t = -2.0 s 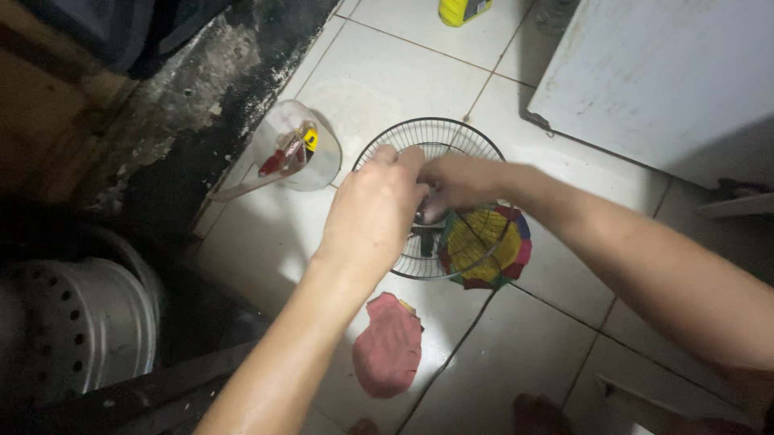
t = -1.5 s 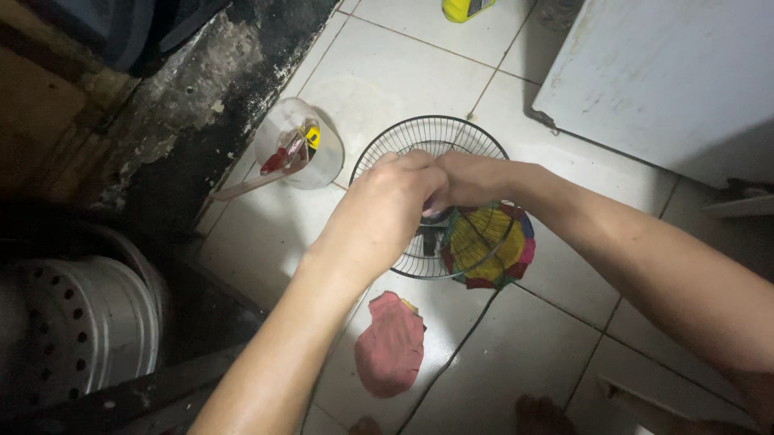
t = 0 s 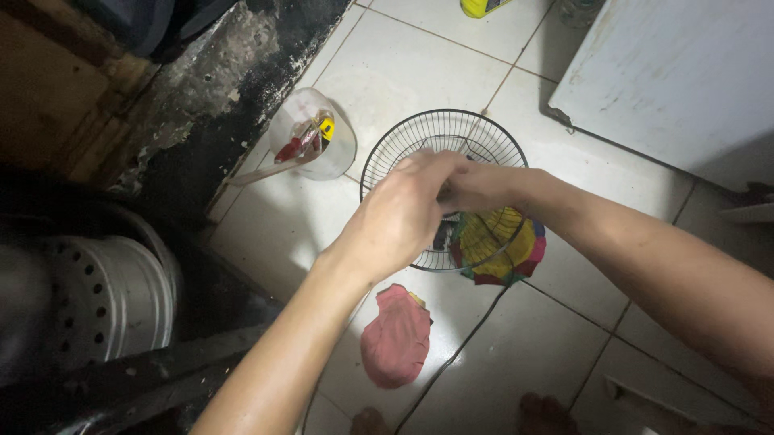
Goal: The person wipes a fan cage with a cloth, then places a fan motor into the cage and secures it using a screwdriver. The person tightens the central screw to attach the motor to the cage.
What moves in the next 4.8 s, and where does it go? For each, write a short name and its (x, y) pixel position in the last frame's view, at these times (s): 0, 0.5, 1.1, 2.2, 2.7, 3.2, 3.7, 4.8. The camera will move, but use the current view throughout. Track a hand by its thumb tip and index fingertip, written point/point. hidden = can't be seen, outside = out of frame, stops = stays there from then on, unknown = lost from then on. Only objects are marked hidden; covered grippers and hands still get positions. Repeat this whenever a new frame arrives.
yellow and black screwdriver: hidden hidden (327, 272) (328, 275) (293, 219) (344, 197) (344, 189) (337, 151)
left hand: (429, 202)/(461, 167) (436, 187)/(430, 171) (350, 277)/(321, 249) (360, 271)/(329, 244) (324, 220)/(278, 195) (372, 195)/(333, 170) (370, 186)/(328, 163) (366, 137)/(331, 118)
right hand: (423, 215)/(410, 204) (426, 211)/(425, 202) (408, 317)/(412, 312) (366, 335)/(365, 330) (417, 192)/(410, 190) (430, 181)/(421, 184) (437, 178)/(426, 177) (442, 165)/(434, 165)

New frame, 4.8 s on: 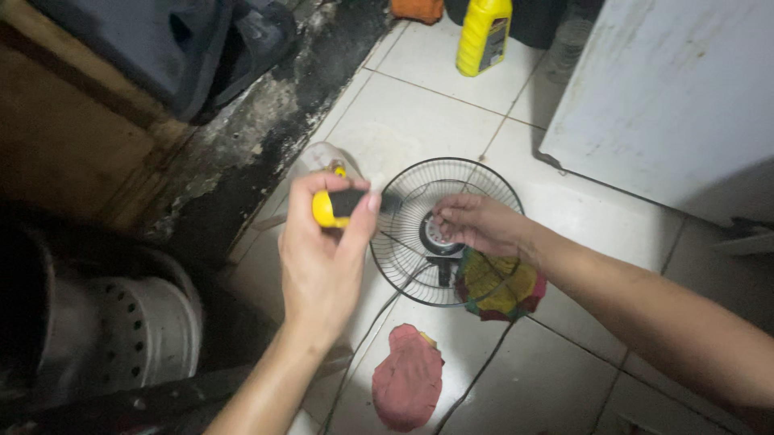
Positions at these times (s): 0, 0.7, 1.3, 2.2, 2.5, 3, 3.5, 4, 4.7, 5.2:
yellow and black screwdriver: (351, 207) (401, 158) (409, 162) (475, 189) (479, 191) (475, 189) (475, 186) (473, 186) (473, 188) (469, 182)
left hand: (374, 195)/(346, 181) (416, 146)/(386, 137) (428, 156)/(402, 142) (495, 196)/(477, 170) (497, 200)/(478, 174) (493, 197)/(475, 169) (495, 194)/(475, 168) (494, 194)/(473, 168) (499, 193)/(474, 167) (485, 190)/(462, 177)
right hand: (443, 210)/(435, 210) (475, 173)/(467, 174) (473, 193)/(464, 187) (467, 228)/(474, 225) (464, 225)/(468, 226) (470, 220)/(468, 217) (467, 221)/(466, 216) (467, 221)/(465, 213) (467, 221)/(468, 211) (462, 218)/(461, 214)

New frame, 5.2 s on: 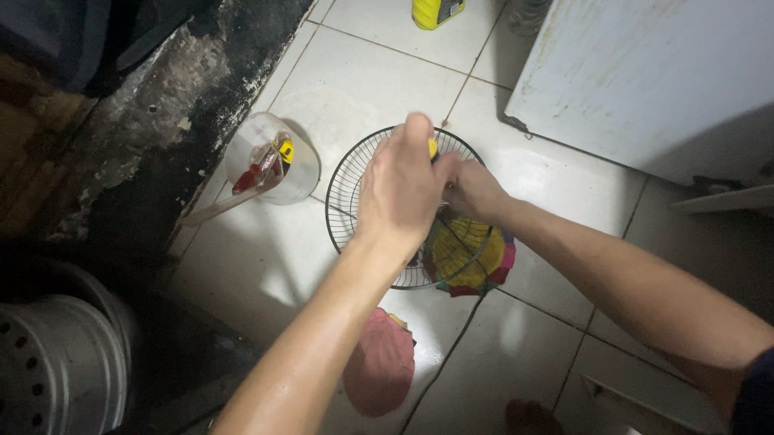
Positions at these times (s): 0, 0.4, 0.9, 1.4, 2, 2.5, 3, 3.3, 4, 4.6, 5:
yellow and black screwdriver: (432, 150) (439, 144) (449, 135) hidden hidden hidden (433, 126) hidden hidden hidden hidden
left hand: (451, 158)/(424, 145) (430, 141)/(439, 112) (452, 138)/(444, 108) (445, 144)/(451, 121) (453, 143)/(457, 124) (422, 138)/(424, 122) (442, 149)/(450, 132) (453, 166)/(464, 150) (448, 142)/(459, 113) (441, 148)/(433, 125) (422, 174)/(418, 164)
right hand: (426, 190)/(425, 186) (445, 154)/(414, 134) (440, 168)/(430, 152) (451, 169)/(443, 149) (446, 165)/(433, 150) (419, 165)/(410, 156) (428, 167)/(418, 155) (419, 183)/(407, 165) (421, 228)/(415, 165) (419, 229)/(414, 174) (421, 232)/(407, 183)

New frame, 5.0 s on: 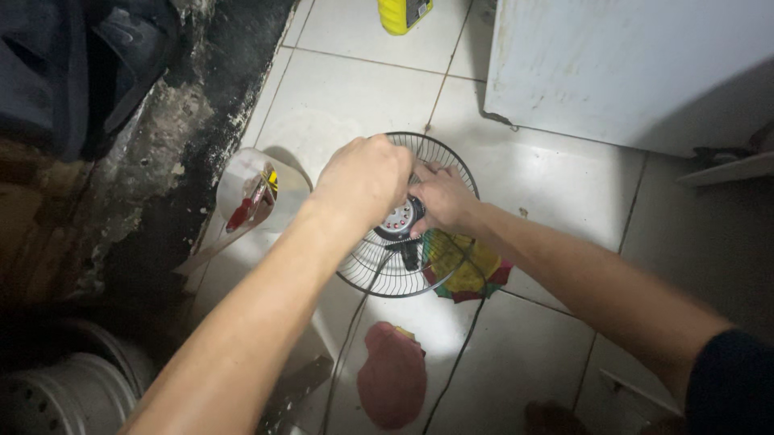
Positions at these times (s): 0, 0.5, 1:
yellow and black screwdriver: hidden (386, 155) (381, 188)
left hand: (395, 191)/(390, 182) (412, 177)/(369, 167) (385, 213)/(384, 181)
right hand: (409, 245)/(390, 197) (407, 245)/(387, 187) (416, 146)/(435, 129)

